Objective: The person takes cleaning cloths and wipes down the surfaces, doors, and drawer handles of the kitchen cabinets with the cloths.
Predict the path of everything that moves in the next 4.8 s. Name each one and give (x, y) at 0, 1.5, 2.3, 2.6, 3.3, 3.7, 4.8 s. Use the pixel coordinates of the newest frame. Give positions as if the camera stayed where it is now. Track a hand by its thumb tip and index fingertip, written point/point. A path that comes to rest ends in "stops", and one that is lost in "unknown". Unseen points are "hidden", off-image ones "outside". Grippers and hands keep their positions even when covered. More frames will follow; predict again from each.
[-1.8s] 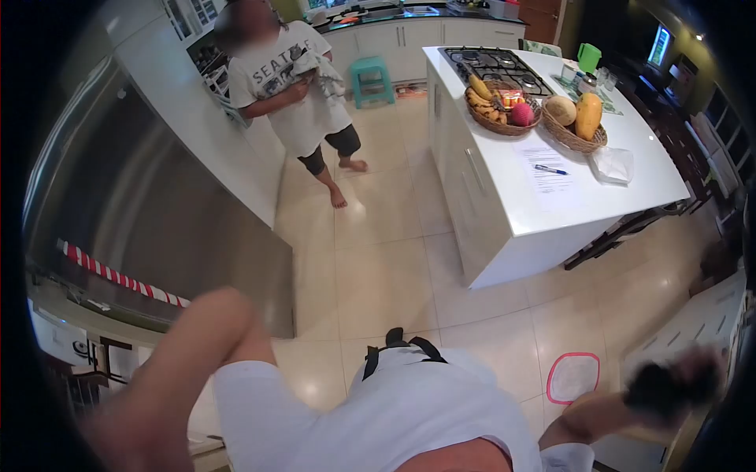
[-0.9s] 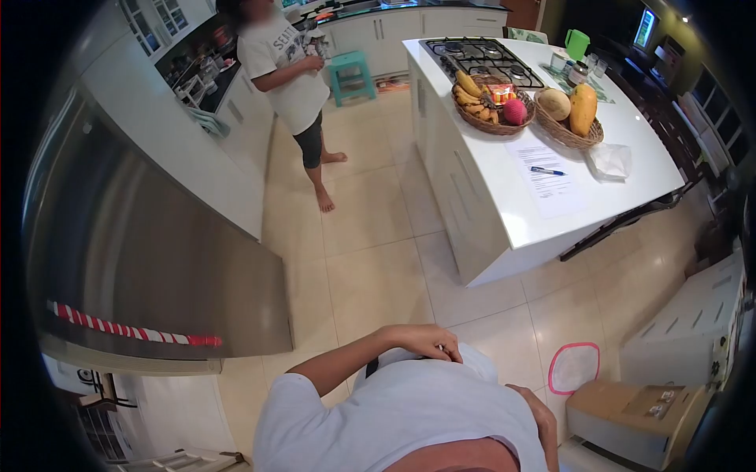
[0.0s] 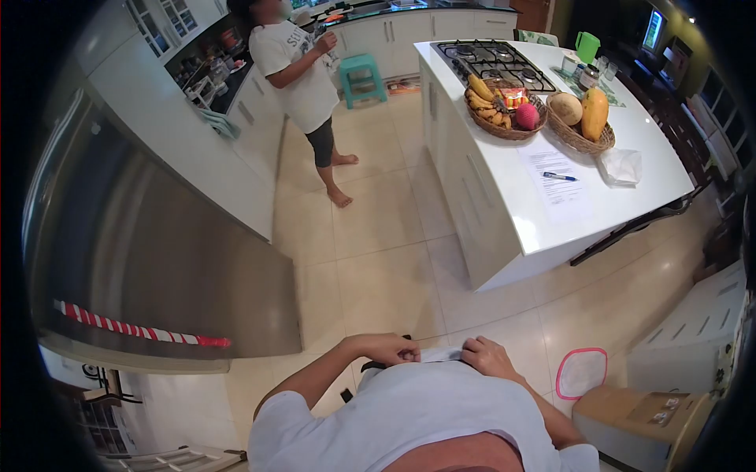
black handheld device: hidden (555, 422) hidden hidden (525, 448) (531, 452) (518, 467)
left hand: (411, 368)/(415, 362) (493, 376)/(511, 360) (475, 358)/(477, 349) (466, 354)/(467, 346) (469, 360)/(470, 352) (489, 379)/(499, 367) (498, 387)/(509, 381)
right hand: (466, 363)/(467, 360) (552, 400)/(554, 400) (506, 440)/(511, 433) (514, 425)/(517, 421) (510, 432)/(514, 427) (522, 434)/(525, 432) (509, 450)/(513, 449)

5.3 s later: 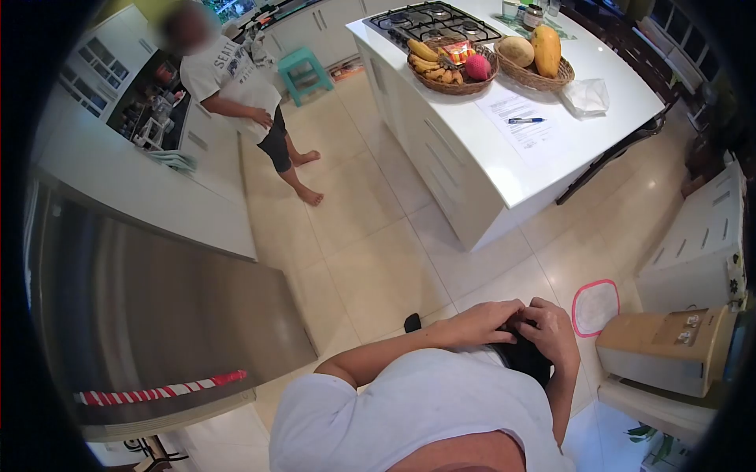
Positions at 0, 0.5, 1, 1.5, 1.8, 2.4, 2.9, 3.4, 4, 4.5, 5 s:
black handheld device: (577, 377) (591, 324) (568, 351) (541, 362) (536, 360) (527, 360) (521, 360) (529, 349) hidden hidden hidden
left hand: (513, 338)/(522, 318) (517, 352)/(536, 348) (502, 347)/(520, 351) (507, 337)/(523, 336) (508, 341)/(521, 339) (511, 342)/(520, 340) (509, 344)/(516, 344) (508, 347)/(516, 345) (486, 343)/(496, 324) (477, 337)/(488, 329) (483, 355)/(499, 347)
right hand: (522, 325)/(526, 320) (605, 303)/(606, 293) (579, 343)/(580, 346) (556, 354)/(555, 359) (550, 353)/(541, 351) (534, 387)/(536, 355) (528, 369)/(527, 352) (528, 361)/(535, 338) (516, 342)/(508, 335) (545, 357)/(543, 355) (540, 425)/(537, 419)

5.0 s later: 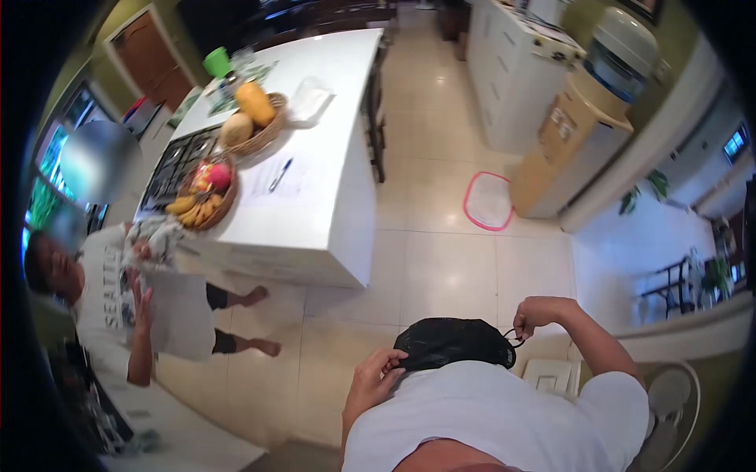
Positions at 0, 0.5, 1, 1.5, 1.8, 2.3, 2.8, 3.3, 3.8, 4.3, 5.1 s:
left hand: (403, 370)/(404, 354) (430, 451)/(423, 448) (642, 244)/(641, 229) (552, 49)/(544, 46) (480, 4)/(483, 3) (438, 90)/(444, 95) (438, 54)/(442, 56) (435, 24)/(439, 26) (431, 7)/(433, 9) (411, 3)/(410, 4) outside
right hand: (528, 338)/(520, 337) (499, 306)/(493, 299) (503, 281)/(501, 291) (532, 237)/(531, 247) (524, 189)/(520, 199) (513, 129)/(509, 135) (499, 79)/(498, 85) (479, 56)/(476, 62) (465, 39)/(464, 43) (435, 12)/(435, 13) (418, 2)/(418, 4)

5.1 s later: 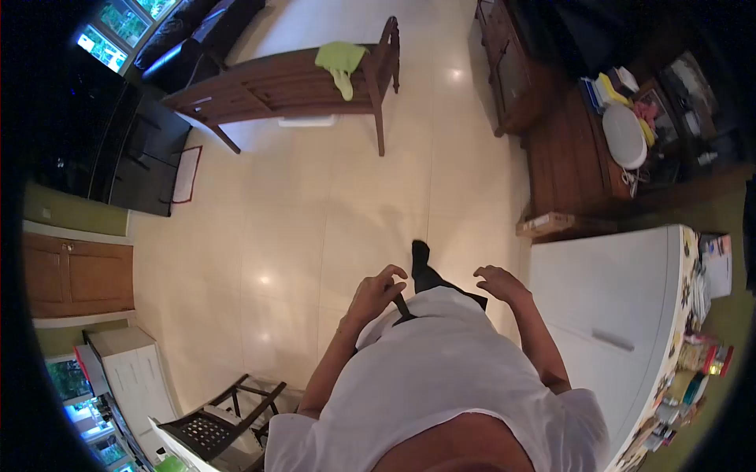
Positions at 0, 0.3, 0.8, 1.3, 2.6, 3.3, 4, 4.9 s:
pale yellow-green towel: (340, 63) (340, 63) (341, 64) (336, 68) (603, 216) (631, 256) (606, 311) (587, 325)
green microfiber cloth with dark edging: hidden hidden hidden hidden (613, 313) (585, 295) (620, 320) (554, 350)
left hand: (403, 285)/(400, 277) (388, 180)/(387, 164) (327, 52)/(328, 57) (339, 50)/(336, 58) (632, 202)/(637, 206) (655, 242)/(656, 256) (633, 282)/(617, 299) (622, 317)/(623, 321)
right hand: (479, 286)/(478, 276) (442, 175)/(437, 168) (418, 118)/(421, 116) (414, 104)/(417, 104) (623, 339)/(631, 318) (596, 320)/(594, 312) (640, 328)/(635, 334) (572, 355)/(572, 348)

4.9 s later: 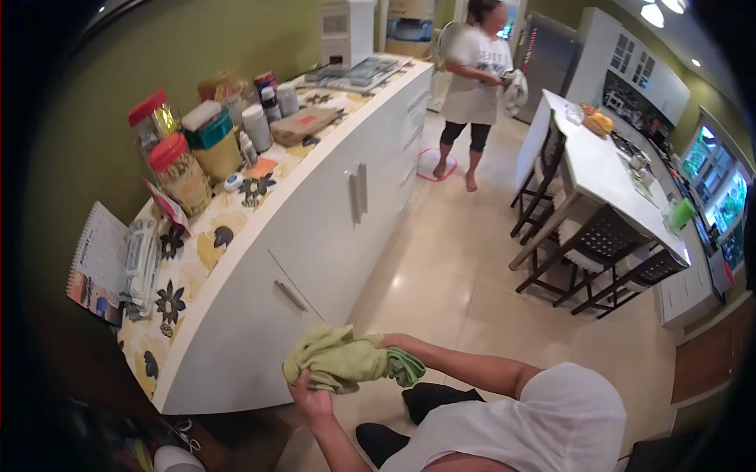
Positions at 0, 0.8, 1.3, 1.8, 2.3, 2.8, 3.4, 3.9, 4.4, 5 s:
pale yellow-green towel: (333, 359) (335, 350) (336, 355) (344, 350) (350, 336) (364, 354) (365, 375) (368, 380) (365, 383) (376, 389)
green microfiber cloth with dark edging: (404, 366) (388, 322) (393, 325) (402, 322) (412, 308) (422, 326) (379, 371) (385, 375) (385, 368) (373, 369)
left hand: (305, 373)/(294, 355) (303, 367)/(297, 361) (303, 364)/(294, 357) (302, 360)/(294, 350) (312, 349)/(307, 340) (294, 362)/(294, 357) (365, 364)/(360, 353) (356, 366)/(355, 357) (362, 369)/(355, 361) (372, 373)/(372, 370)
right hand: (379, 346)/(370, 348) (373, 314)/(366, 299) (383, 313)/(379, 310) (391, 310)/(387, 305) (402, 293)/(401, 290) (411, 314)/(410, 309) (362, 363)/(361, 361) (372, 363)/(366, 361) (378, 362)/(374, 358) (373, 376)/(361, 359)

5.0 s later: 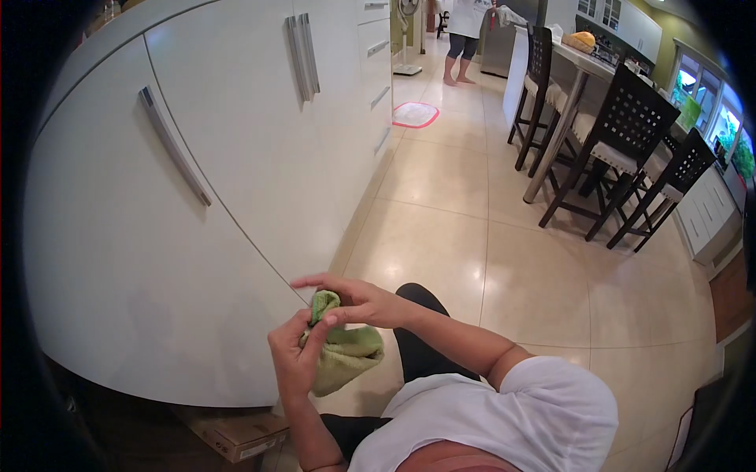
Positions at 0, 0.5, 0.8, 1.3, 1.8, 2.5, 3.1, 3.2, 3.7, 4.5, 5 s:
pale yellow-green towel: (340, 363) (343, 359) (346, 356) (363, 363) (359, 358) (327, 349) (364, 393) (360, 391) (378, 351) (388, 366) (389, 362)
green microfiber cloth with dark edging: (326, 309) (323, 316) (333, 302) (361, 311) (354, 314) (376, 294) (414, 338) (413, 336) (416, 325) stops
left hand: (324, 320)/(324, 315) (314, 315)/(306, 312) (339, 302)/(326, 301) (355, 324)/(341, 314) (346, 318)/(340, 311) (291, 297)/(290, 281) (376, 370)/(380, 369) (375, 362)/(379, 361) (382, 334)/(372, 323) (390, 344)/(386, 343) (389, 345)/(386, 336)
right hand: (324, 326)/(296, 287) (338, 315)/(324, 304) (339, 344)/(326, 302) (363, 308)/(347, 294) (364, 336)/(347, 314) (428, 267)/(427, 253) (483, 356)/(476, 351) (475, 345)/(469, 339) (456, 317)/(459, 319) (452, 325)/(451, 333) (451, 326)/(451, 333)

